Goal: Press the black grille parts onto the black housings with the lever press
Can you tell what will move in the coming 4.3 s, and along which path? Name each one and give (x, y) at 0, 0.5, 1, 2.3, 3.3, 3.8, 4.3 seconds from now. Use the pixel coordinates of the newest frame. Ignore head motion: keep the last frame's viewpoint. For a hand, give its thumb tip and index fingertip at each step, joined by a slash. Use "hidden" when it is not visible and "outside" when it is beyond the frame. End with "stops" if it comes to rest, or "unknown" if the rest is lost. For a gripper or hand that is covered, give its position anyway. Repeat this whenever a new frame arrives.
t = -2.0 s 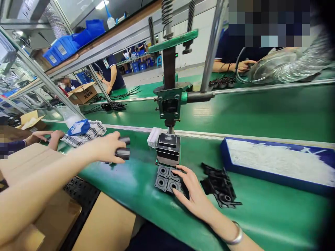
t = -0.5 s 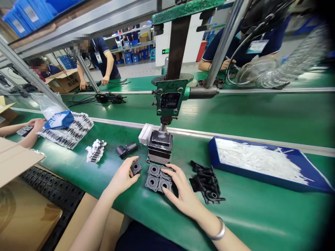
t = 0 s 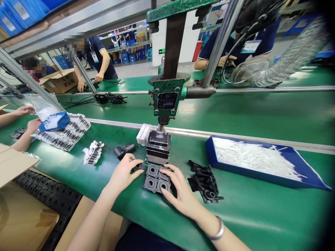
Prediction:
black plastic housing: (129, 149) (129, 149) (127, 144) (139, 181) stops
black plastic housing: (119, 152) (119, 152) (119, 152) (119, 152) (121, 155) (122, 160) (123, 162)
left hand: (141, 171)/(143, 162) (137, 172)/(144, 159) (127, 149)/(129, 142) (135, 187)/(140, 168) (123, 158)/(125, 150) (122, 158)/(122, 151) (125, 165)/(125, 155)
right hand: (162, 187)/(160, 171) (162, 187)/(160, 171) (162, 187)/(160, 172) (162, 188)/(160, 171) (157, 193)/(158, 169) stops

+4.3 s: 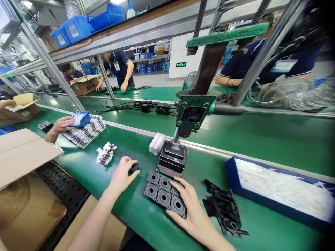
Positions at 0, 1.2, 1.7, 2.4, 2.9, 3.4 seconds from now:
black plastic housing: (133, 167) (143, 172) stops
black plastic housing: hidden hidden hidden (128, 186) (134, 187) (134, 184)
left hand: (136, 171)/(137, 161) outside outside (131, 195)/(129, 188) (135, 192)/(135, 182) (134, 190)/(136, 177)

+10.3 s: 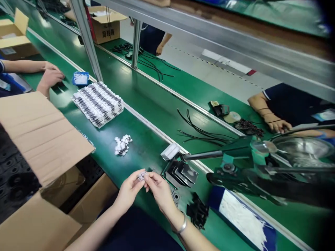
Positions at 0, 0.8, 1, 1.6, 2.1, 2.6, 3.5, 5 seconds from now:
bunch of translucent white rings: (141, 177) (146, 208) (150, 211) (144, 185) hidden hidden (164, 192) hidden
left hand: (145, 179)/(145, 169) (150, 213)/(150, 200) (153, 213)/(153, 201) (147, 188)/(145, 180) (152, 181)/(158, 182) (154, 182)/(159, 182) (168, 194)/(165, 182) (159, 190)/(166, 192)
right hand: (145, 175)/(142, 178) (151, 206)/(151, 206) (157, 207)/(156, 209) (158, 172)/(158, 172) (165, 181)/(159, 174) (162, 178)/(158, 171) (169, 192)/(167, 192) (174, 194)/(169, 186)

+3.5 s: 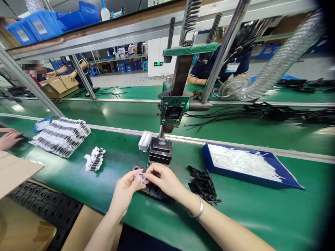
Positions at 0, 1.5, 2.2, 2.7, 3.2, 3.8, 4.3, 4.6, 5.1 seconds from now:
bunch of translucent white rings: (141, 178) hidden (145, 184) (146, 187) (156, 193) (154, 187) (167, 199) stops
translucent white ring: hidden hidden hidden hidden hidden (161, 182) (170, 177) stops
left hand: (142, 177)/(142, 171) (142, 184)/(150, 182) (146, 181)/(149, 176) (146, 183)/(151, 181) (152, 187)/(160, 188) (153, 183)/(159, 180) (166, 193)/(171, 193) stops
right hand: (143, 173)/(147, 178) (157, 179)/(148, 172) (153, 177)/(156, 183) (161, 174)/(163, 178) (170, 178)/(160, 173) (165, 179)/(167, 183) (173, 175)/(174, 178) (170, 172)/(170, 174) (172, 173)/(168, 173)

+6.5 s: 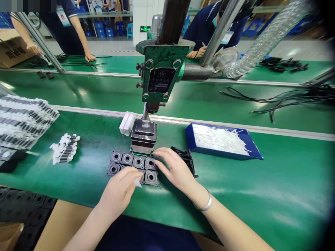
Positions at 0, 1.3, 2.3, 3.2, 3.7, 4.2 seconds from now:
bunch of translucent white rings: (138, 183) (111, 192) (96, 191) (125, 194) (123, 185) (135, 197)
left hand: (136, 178)/(144, 176) (110, 189)/(116, 185) (96, 190)/(104, 184) (124, 192)/(128, 187) (121, 183)/(127, 177) (134, 194)/(141, 187)
right hand: (156, 162)/(153, 156) (118, 169)/(111, 167) (127, 169)/(131, 171) unknown

